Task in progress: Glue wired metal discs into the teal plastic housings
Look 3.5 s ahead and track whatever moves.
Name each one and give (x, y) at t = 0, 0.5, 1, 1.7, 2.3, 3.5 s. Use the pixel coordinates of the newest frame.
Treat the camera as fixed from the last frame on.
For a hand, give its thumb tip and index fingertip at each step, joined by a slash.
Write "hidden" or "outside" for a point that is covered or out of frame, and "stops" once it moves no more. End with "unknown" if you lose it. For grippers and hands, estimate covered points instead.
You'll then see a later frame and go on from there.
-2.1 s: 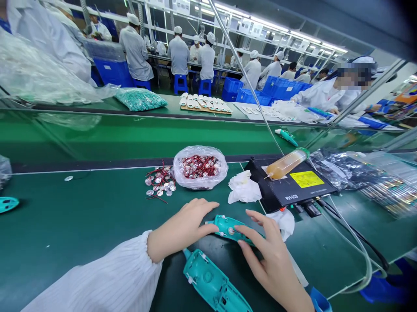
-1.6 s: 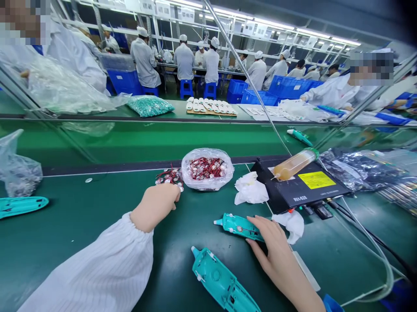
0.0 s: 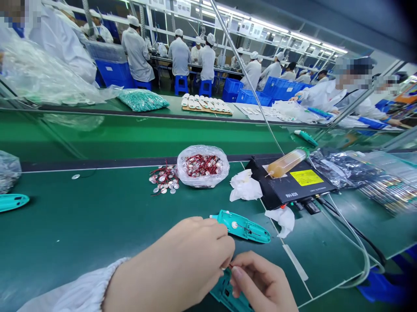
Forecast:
teal plastic housing: (228, 290) (220, 276) stops
left hand: (213, 267)/(216, 269) (198, 288)/(212, 256) (203, 290)/(211, 257) (202, 290)/(210, 258) (204, 291)/(211, 257) (205, 289)/(212, 255)
right hand: (233, 266)/(227, 276) (233, 277)/(226, 286) unknown

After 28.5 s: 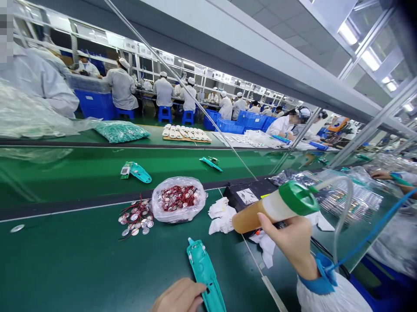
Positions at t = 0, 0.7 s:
syringe of amber glue: (274, 208) (292, 223)
right hand: (259, 212)/(271, 225) (276, 224)/(290, 234)

